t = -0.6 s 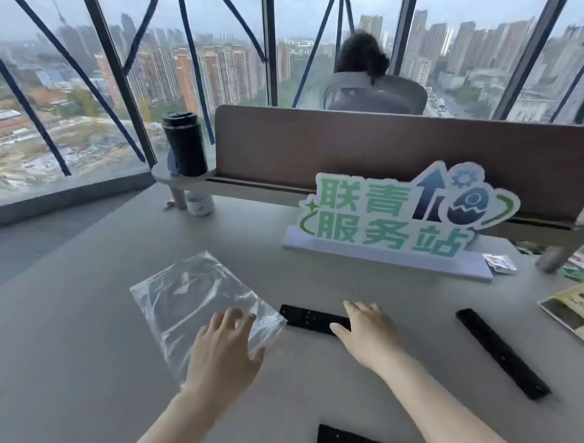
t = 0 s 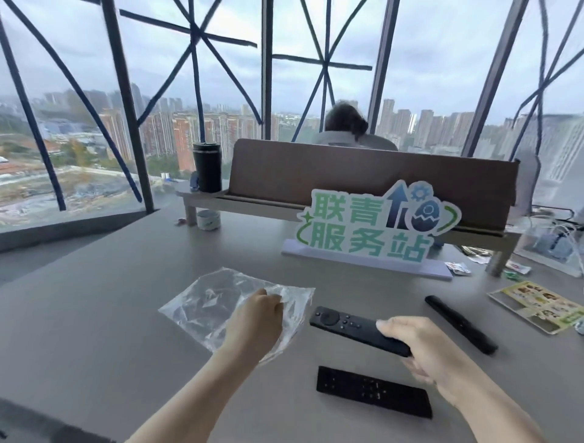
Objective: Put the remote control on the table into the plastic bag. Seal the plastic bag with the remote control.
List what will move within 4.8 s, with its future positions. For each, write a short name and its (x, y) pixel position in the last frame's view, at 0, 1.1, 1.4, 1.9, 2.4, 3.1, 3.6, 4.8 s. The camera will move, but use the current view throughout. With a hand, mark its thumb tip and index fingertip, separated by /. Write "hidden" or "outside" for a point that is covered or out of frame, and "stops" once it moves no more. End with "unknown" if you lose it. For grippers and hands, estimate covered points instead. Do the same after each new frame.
clear plastic zip bag: (235, 312) (257, 334) (258, 334) (272, 325) (309, 334) (306, 337) (321, 339) (416, 333)
black remote with round pad: (360, 332) (300, 336) (300, 336) (300, 336) (300, 336) (300, 336) (300, 336) hidden
wide black remote with many buttons: (374, 392) (388, 395) (310, 355) (332, 351) (332, 351) (332, 351) hidden hidden
slim black remote: (461, 324) (461, 324) (461, 324) (461, 322) (461, 324) (357, 354) hidden hidden
left hand: (274, 301)/(277, 313) (305, 321)/(311, 326) (306, 317)/(312, 324) (332, 299)/(335, 299) (369, 312)/(371, 306) (354, 316)/(359, 319) (330, 358)/(340, 355) (334, 265)/(342, 246)
right hand: (376, 325)/(390, 342) (423, 396)/(438, 420) (335, 355)/(333, 374) (478, 342)/(472, 334) (470, 341)/(478, 354) (403, 346)/(399, 344) (403, 338)/(383, 327) (490, 261)/(476, 246)

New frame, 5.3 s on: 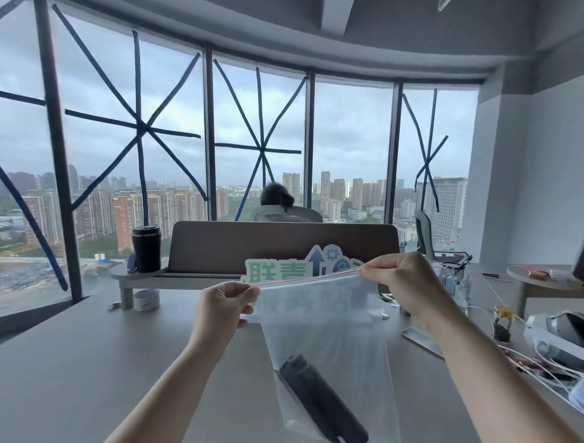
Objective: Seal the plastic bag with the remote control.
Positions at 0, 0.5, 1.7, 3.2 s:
clear plastic zip bag: (327, 358) (323, 355) (275, 340) (159, 337)
left hand: (257, 289)/(259, 294) (297, 276)/(296, 285) (227, 264)/(232, 269) (100, 355)/(105, 353)
right hand: (361, 269)/(355, 275) (302, 282)/(304, 282) (312, 283)/(315, 291) (174, 353)/(178, 355)

